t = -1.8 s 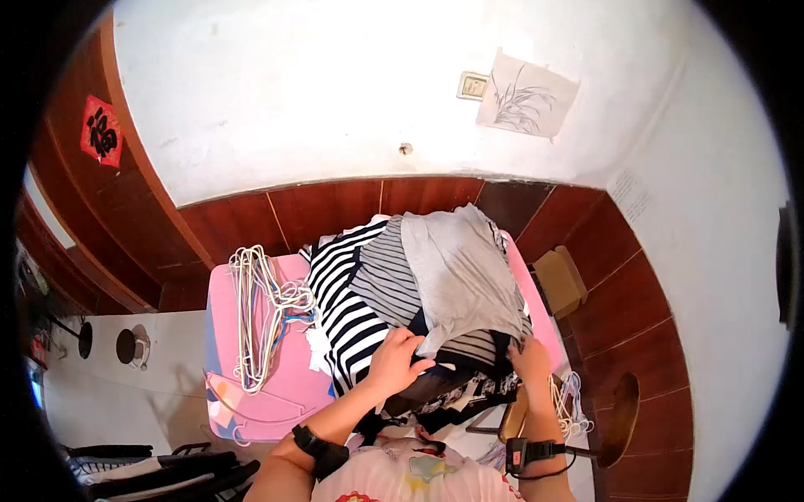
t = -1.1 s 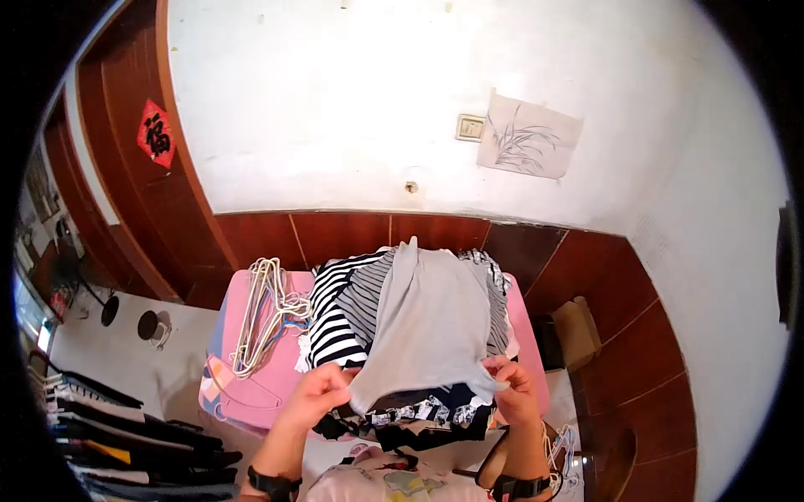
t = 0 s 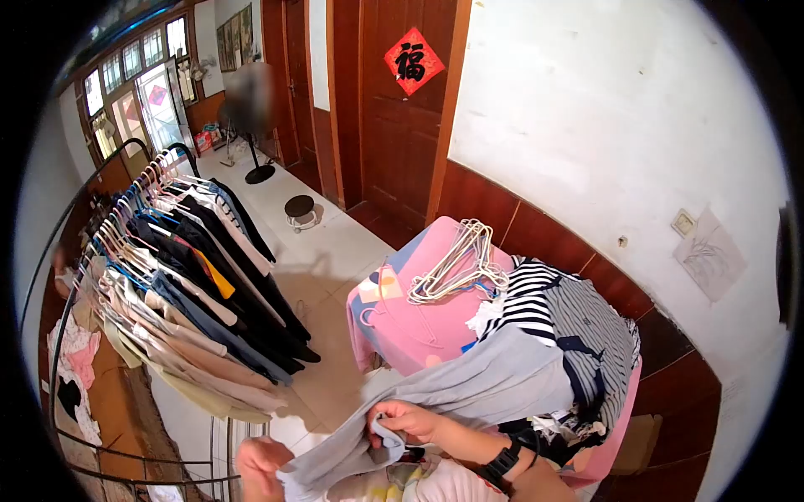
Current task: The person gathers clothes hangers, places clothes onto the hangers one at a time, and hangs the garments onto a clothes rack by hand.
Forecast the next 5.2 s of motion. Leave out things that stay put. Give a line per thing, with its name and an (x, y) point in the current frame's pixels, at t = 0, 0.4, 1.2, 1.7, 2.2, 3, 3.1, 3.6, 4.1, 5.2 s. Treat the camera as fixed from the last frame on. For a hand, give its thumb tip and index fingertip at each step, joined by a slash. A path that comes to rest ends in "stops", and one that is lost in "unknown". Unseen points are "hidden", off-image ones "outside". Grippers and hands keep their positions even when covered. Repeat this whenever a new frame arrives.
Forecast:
light gray tank top: (459, 387) (316, 409) (381, 348) (410, 343) (370, 390) outside outside outside outside outside
cream plastic hanger: (457, 266) (457, 266) (457, 266) (461, 265) (453, 241) (351, 453) (337, 467) outside (308, 496) (289, 495)
left hand: (255, 482)/(257, 464) (268, 435)/(261, 409) (342, 368)/(336, 359) (368, 353)/(364, 354) (339, 405)/(329, 393) outside/(225, 499) outside outside outside outside
right hand: (366, 419)/(361, 425) (349, 366)/(348, 371) (472, 276)/(477, 285) (476, 271)/(476, 281) (455, 253)/(458, 263) (361, 441)/(347, 441) (341, 471)/(326, 468) outside outside/(302, 498) (317, 462)/(300, 457)

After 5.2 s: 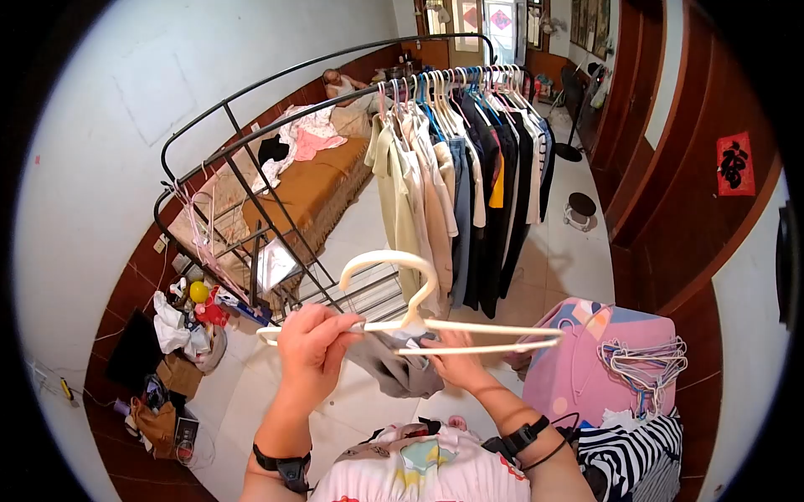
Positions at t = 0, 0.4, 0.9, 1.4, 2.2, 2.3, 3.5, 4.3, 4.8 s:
light gray tank top: (396, 364) (373, 391) (351, 410) (328, 408) (309, 386) (316, 389) (363, 334) (411, 345) (364, 249)
cream plastic hanger: (412, 334) (377, 359) (369, 397) (296, 381) (289, 375) (286, 375) (350, 314) (390, 281) (359, 187)
left hand: (357, 336)/(354, 321) (327, 358)/(323, 345) (318, 389)/(313, 373) (252, 396)/(247, 386) (259, 387)/(254, 378) (258, 384)/(254, 375) (307, 346)/(308, 339) (326, 273)/(323, 262) (368, 228)/(345, 209)
right hand: (429, 353)/(425, 338) (398, 380)/(391, 374) (348, 393)/(330, 376) (414, 337)/(410, 332) (376, 342)/(373, 325) (370, 350)/(362, 331) (432, 333)/(428, 321) (464, 307)/(457, 305) (399, 215)/(394, 216)

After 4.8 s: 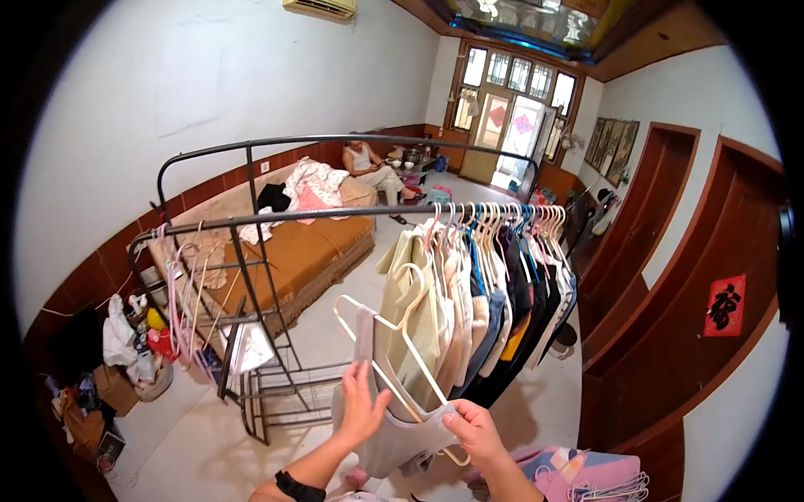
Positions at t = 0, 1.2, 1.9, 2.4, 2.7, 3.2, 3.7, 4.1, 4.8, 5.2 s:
light gray tank top: (396, 437) (433, 322) hidden hidden hidden hidden hidden hidden hidden hidden
cream plastic hanger: (400, 358) (438, 289) hidden hidden hidden hidden hidden hidden hidden hidden
left hand: (391, 394)/(368, 364) (418, 471)/(428, 460) outside outside outside outside unknown
right hand: (446, 411)/(438, 407) (485, 437)/(492, 429) outside unknown

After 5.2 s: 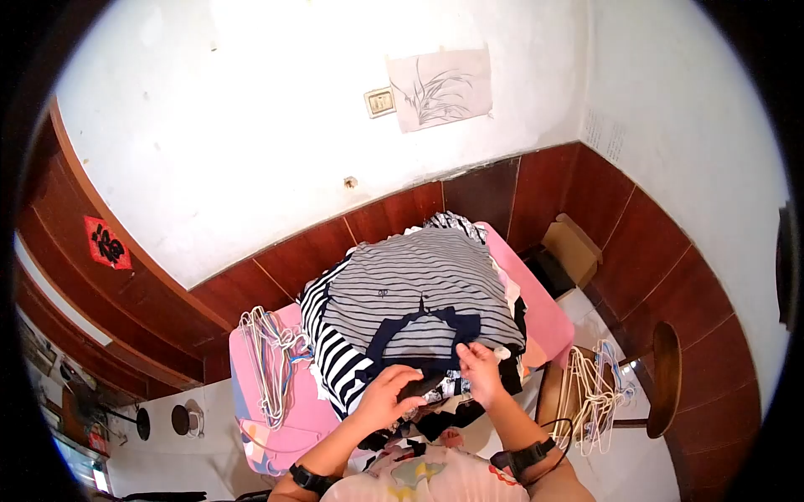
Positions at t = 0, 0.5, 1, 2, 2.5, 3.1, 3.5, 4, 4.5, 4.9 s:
gray striped shirt with navy collar: (421, 291) (415, 307) (399, 380) outside outside outside outside outside outside outside
cream plastic hanger: hidden hidden hidden (265, 368) (265, 368) (265, 368) (265, 359) (223, 381) (227, 498) outside
left hand: (425, 399)/(420, 374) (417, 394)/(405, 374) outside/(300, 468) outside outside outside outside outside outside unknown
right hand: (457, 345)/(458, 353) (416, 419)/(407, 417) (416, 394)/(408, 374) outside outside (286, 358)/(290, 355) (266, 344)/(267, 344) (215, 382)/(209, 367) (213, 496)/(216, 492) outside

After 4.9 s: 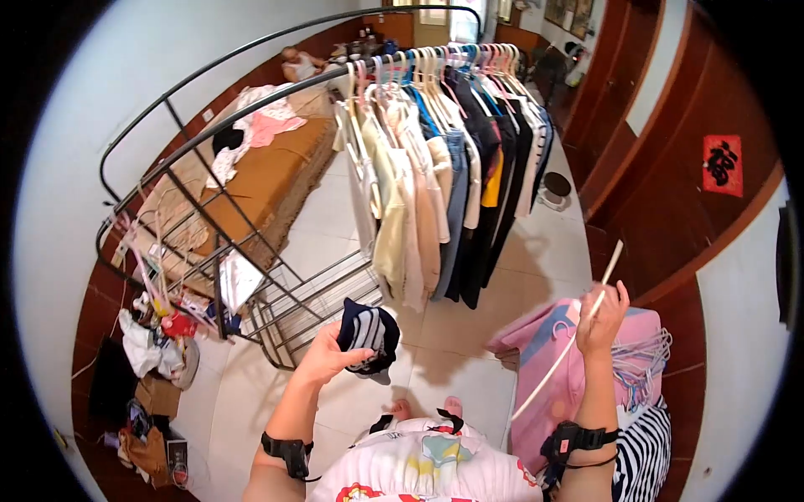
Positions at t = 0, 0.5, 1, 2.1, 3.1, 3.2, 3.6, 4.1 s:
gray striped shirt with navy collar: (369, 339) (355, 338) (405, 358) (463, 374) (476, 377) (477, 375) (473, 371) (447, 365)
cream plastic hanger: (580, 329) (498, 348) (448, 368) (488, 376) (485, 378) (486, 375) (489, 364) (470, 364)
left hand: (374, 348)/(373, 326) (337, 342)/(342, 312) (417, 375)/(424, 360) (473, 373)/(470, 362) (473, 376)/(477, 364) (473, 376)/(476, 364) (476, 360)/(470, 351) (447, 363)/(436, 352)
right hand: (588, 297)/(593, 295) (525, 355)/(515, 346) (460, 367)/(456, 362) (511, 369)/(513, 359) (542, 333)/(544, 334) (547, 334)/(549, 332) (493, 372)/(490, 357) (488, 352)/(483, 349)

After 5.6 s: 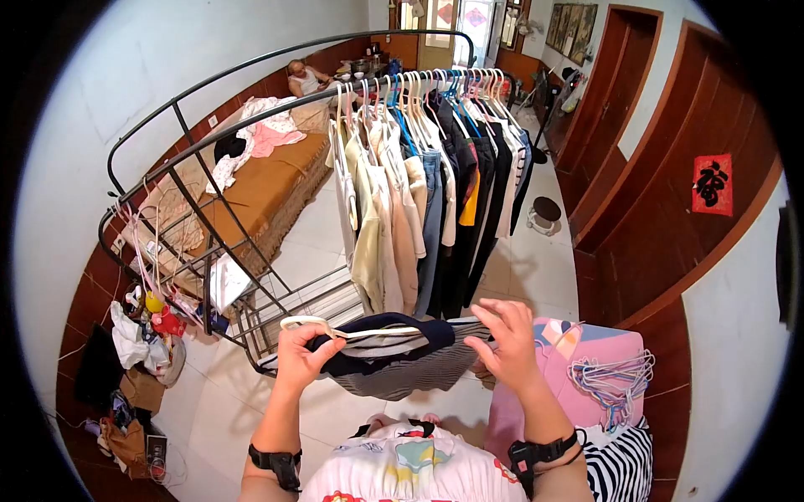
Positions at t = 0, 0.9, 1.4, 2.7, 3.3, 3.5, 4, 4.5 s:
gray striped shirt with navy collar: (396, 358) (388, 361) (381, 322) (350, 328) (379, 330) (400, 341) (385, 337) (360, 315)
cream plastic hanger: (364, 334) (388, 312) (402, 263) (358, 301) (390, 274) (403, 270) (397, 314) (340, 254)
left hand: (342, 338)/(337, 334) (326, 330)/(318, 296) (313, 280)/(297, 250) (311, 298)/(311, 287) (327, 272)/(330, 250) (340, 265)/(342, 254) (351, 307)/(352, 290) (327, 272)/(300, 248)
right hand: (470, 330)/(477, 305) (452, 319)/(454, 306) (502, 289)/(497, 273) (431, 324)/(430, 305) (455, 304)/(455, 292) (481, 294)/(480, 287) (456, 372)/(455, 367) (382, 313)/(378, 310)

